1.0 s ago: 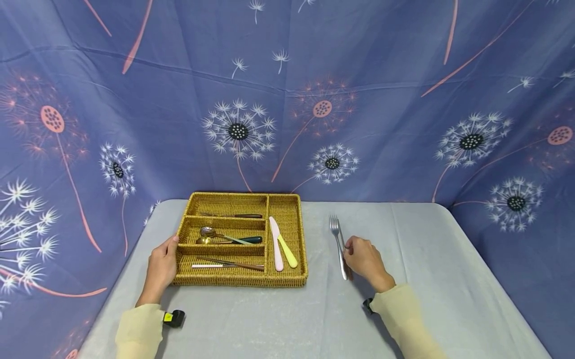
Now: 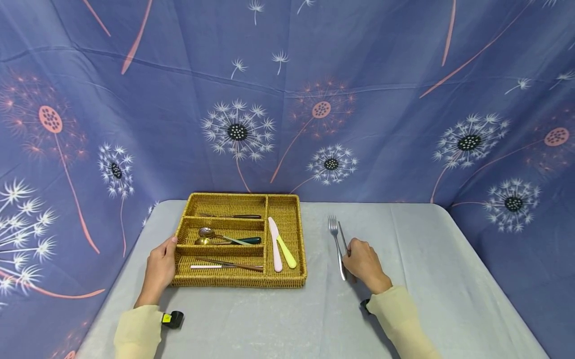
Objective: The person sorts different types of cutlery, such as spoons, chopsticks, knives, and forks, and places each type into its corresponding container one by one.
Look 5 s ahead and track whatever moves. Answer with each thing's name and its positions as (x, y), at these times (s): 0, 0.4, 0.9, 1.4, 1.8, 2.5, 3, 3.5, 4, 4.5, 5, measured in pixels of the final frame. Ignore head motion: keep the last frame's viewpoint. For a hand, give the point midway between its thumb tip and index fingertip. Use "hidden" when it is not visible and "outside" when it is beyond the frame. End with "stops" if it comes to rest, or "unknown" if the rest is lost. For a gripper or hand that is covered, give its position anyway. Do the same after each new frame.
pair of metal chopsticks: (348, 249) (348, 249) (348, 251) (352, 254) (356, 256) (359, 254) (354, 249) (312, 240) (259, 248) (230, 256) (228, 263)
right hand: (356, 258) (356, 259) (356, 261) (360, 266) (367, 268) (370, 263) (360, 252) (321, 246) (277, 257) (250, 261) (239, 267)

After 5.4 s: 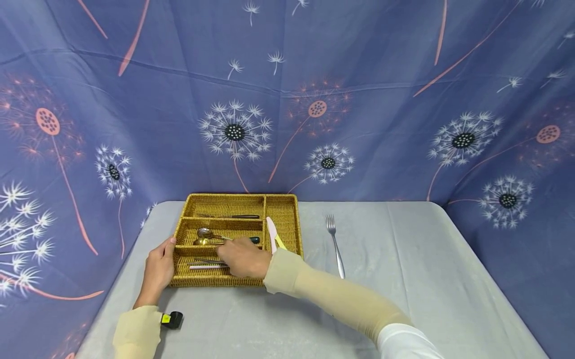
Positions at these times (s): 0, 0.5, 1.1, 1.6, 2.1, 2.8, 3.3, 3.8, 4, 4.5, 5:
silver fork: (336, 246) (336, 246) (336, 246) (336, 246) (336, 246) (336, 246) (336, 245) (339, 248) (343, 253) (350, 261) (358, 265)
right hand: (237, 266) (237, 264) (290, 257) (327, 265) (345, 252) (344, 249) (343, 251) (347, 255) (350, 260) (359, 268) (365, 271)

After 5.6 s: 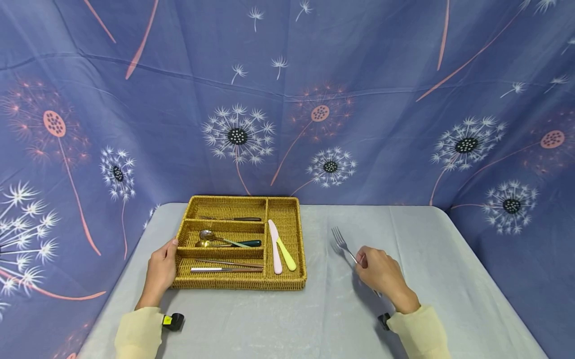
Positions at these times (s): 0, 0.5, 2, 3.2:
silver fork: (356, 261) (341, 248) (245, 211) (235, 218)
right hand: (364, 268) (349, 253) (256, 209) (244, 217)

